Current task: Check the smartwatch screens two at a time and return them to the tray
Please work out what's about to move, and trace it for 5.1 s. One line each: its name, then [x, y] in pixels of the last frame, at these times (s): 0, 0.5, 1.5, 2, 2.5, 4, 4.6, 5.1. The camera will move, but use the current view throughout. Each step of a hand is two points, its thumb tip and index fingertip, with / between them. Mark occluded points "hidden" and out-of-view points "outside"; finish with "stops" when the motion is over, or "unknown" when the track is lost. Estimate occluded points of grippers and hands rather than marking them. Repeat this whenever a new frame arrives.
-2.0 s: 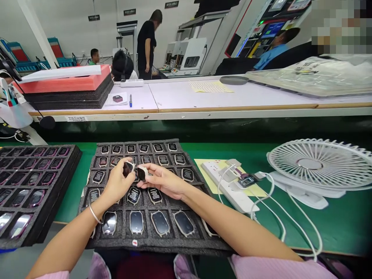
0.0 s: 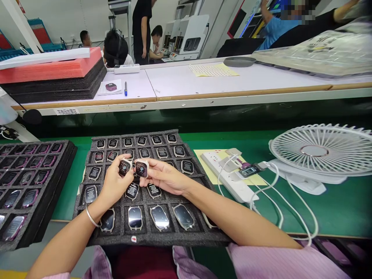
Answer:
silver square smartwatch: [124, 167] [124, 167] [124, 167] [125, 167] [130, 164] [132, 169] stops
silver square smartwatch: [141, 168] [141, 168] [142, 169] [142, 170] [148, 161] [147, 167] stops
left hand: [132, 170]/[130, 157] [132, 170]/[130, 156] [132, 170]/[130, 156] [133, 169]/[131, 157] [129, 159]/[130, 153] [135, 170]/[133, 162] [134, 166]/[134, 163] [134, 170]/[134, 162]
right hand: [147, 171]/[135, 164] [148, 171]/[135, 164] [147, 171]/[136, 165] [147, 172]/[137, 164] [150, 152]/[145, 153] [145, 172]/[141, 161] [147, 161]/[143, 161] [145, 168]/[143, 162]

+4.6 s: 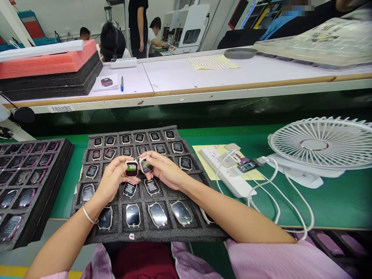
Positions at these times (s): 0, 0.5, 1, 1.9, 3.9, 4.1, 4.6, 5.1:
silver square smartwatch: [131, 168] [132, 168] [131, 168] [131, 167] outside [86, 186] [70, 226] [80, 210]
silver square smartwatch: [146, 165] [145, 165] [145, 165] [144, 165] outside [186, 187] [195, 212] [172, 203]
right hand: [144, 158]/[140, 159] [142, 166]/[140, 159] [143, 168]/[139, 159] [143, 167]/[139, 159] outside [183, 207]/[171, 173] [192, 219]/[195, 200] [166, 208]/[172, 199]

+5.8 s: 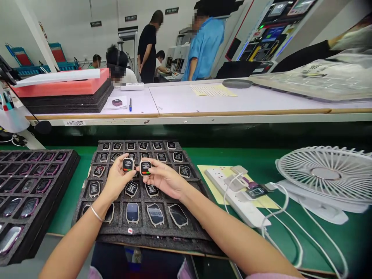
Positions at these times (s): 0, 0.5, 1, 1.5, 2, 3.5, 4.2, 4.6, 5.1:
silver square smartwatch: [128, 165] [133, 167] [133, 168] [133, 168] [133, 169] [134, 170] [119, 88] [118, 49] [125, 67]
silver square smartwatch: [145, 167] [147, 167] [147, 169] [147, 168] [147, 168] [146, 169] [154, 85] [169, 37] [178, 57]
left hand: [138, 171]/[129, 155] [136, 173]/[131, 155] [137, 176]/[134, 159] [137, 177]/[134, 159] [140, 174]/[134, 160] [134, 174]/[135, 160] [132, 103]/[120, 59] [137, 78]/outside [148, 87]/[127, 32]
right hand: [147, 172]/[142, 162] [149, 175]/[144, 159] [150, 178]/[145, 162] [150, 178]/[144, 162] [146, 175]/[143, 162] [147, 164]/[143, 161] [159, 81]/[148, 65] [177, 57]/[162, 4] [178, 88]/[166, 33]

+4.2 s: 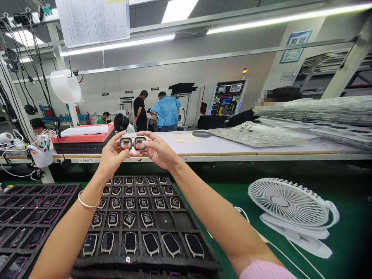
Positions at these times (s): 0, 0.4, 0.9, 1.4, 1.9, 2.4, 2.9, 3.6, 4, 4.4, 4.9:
silver square smartwatch: [126, 143] [126, 133] [129, 139] [130, 192] [133, 190] [133, 195] [133, 197] [133, 198] [133, 199] [154, 203] [167, 219]
silver square smartwatch: [140, 143] [142, 133] [145, 138] [141, 192] [143, 191] [143, 195] [144, 199] [146, 197] [145, 197] [165, 192] [186, 222]
left hand: [131, 150]/[126, 132] [133, 142]/[127, 120] [136, 146]/[129, 129] [136, 196]/[132, 184] [136, 194]/[134, 184] [135, 198]/[134, 188] [133, 196]/[133, 189] [133, 196]/[133, 193] [139, 203]/[134, 193] [160, 213]/[155, 200] [169, 230]/[164, 210]
right hand: [141, 143]/[138, 136] [144, 139]/[140, 124] [145, 148]/[141, 131] [142, 195]/[139, 186] [144, 195]/[139, 185] [144, 198]/[140, 189] [146, 204]/[141, 193] [144, 201]/[143, 193] [146, 202]/[142, 191] [165, 199]/[161, 185] [189, 228]/[180, 209]

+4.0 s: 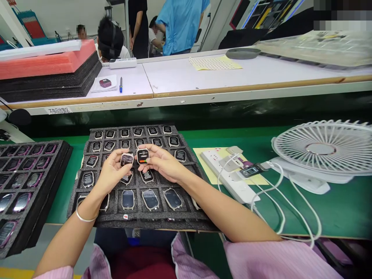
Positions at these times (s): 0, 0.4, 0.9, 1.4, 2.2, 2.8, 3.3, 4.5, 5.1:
silver square smartwatch: [127, 160] [155, 164] [170, 177] [166, 181] hidden hidden hidden hidden hidden
silver square smartwatch: [143, 156] [173, 150] [189, 175] [189, 172] stops
silver square smartwatch: [81, 201] [81, 201] [81, 201] [83, 204] [108, 164] [124, 157] stops
silver square smartwatch: [105, 203] [105, 203] [105, 203] [105, 203] [136, 164] [137, 157] stops
left hand: [134, 165]/[128, 152] [162, 175]/[156, 158] [171, 188]/[166, 166] [86, 204]/[80, 202] [119, 170]/[115, 156] [131, 160]/[129, 151] stops
right hand: [143, 161]/[139, 149] [172, 161]/[166, 141] [193, 181]/[184, 163] [113, 215]/[111, 207] [129, 162]/[130, 158] [138, 160]/[133, 150] [139, 160]/[132, 148] [141, 162]/[132, 149] [141, 163]/[132, 150]

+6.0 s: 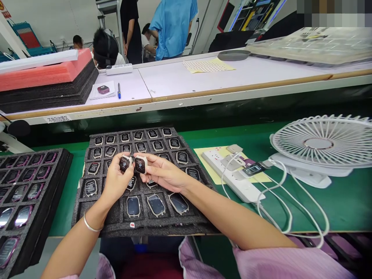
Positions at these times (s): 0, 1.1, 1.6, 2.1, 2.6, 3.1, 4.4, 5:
silver square smartwatch: [124, 164] [125, 164] [131, 160] [132, 163] [133, 164] [133, 164] [133, 166] [135, 167]
silver square smartwatch: [140, 164] [140, 165] [148, 159] [146, 160] [147, 161] stops
left hand: [134, 164]/[129, 154] [134, 164]/[130, 155] [127, 154]/[129, 150] [132, 162]/[131, 155] [134, 167]/[132, 158] [135, 167]/[132, 157] [132, 166]/[132, 159] [135, 170]/[135, 160]
right hand: [145, 168]/[135, 155] [145, 169]/[135, 156] [149, 150]/[143, 151] [146, 166]/[141, 154] [145, 166]/[141, 155] [146, 169]/[142, 155] [145, 165]/[141, 156] [146, 158]/[142, 157]

